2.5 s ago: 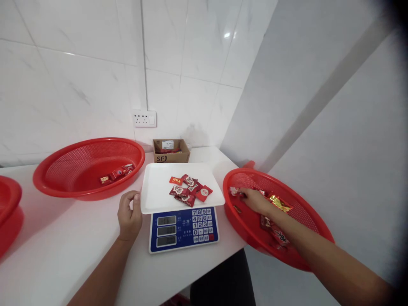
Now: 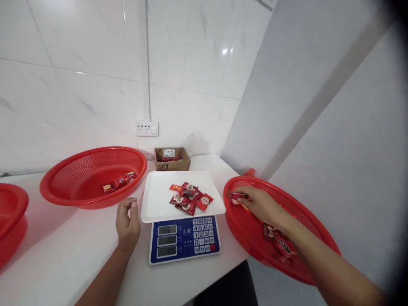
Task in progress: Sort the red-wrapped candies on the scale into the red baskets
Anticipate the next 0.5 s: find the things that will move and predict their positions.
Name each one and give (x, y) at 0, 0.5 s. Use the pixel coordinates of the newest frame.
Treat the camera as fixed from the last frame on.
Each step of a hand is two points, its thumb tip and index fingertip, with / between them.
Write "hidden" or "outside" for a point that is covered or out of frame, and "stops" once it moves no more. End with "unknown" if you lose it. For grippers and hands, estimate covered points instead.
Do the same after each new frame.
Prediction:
dark red wrapped candy: (238, 196) (246, 201)
left hand: (134, 204)/(135, 200) (187, 202)/(187, 195)
right hand: (238, 197)/(231, 196) (267, 245)/(258, 229)

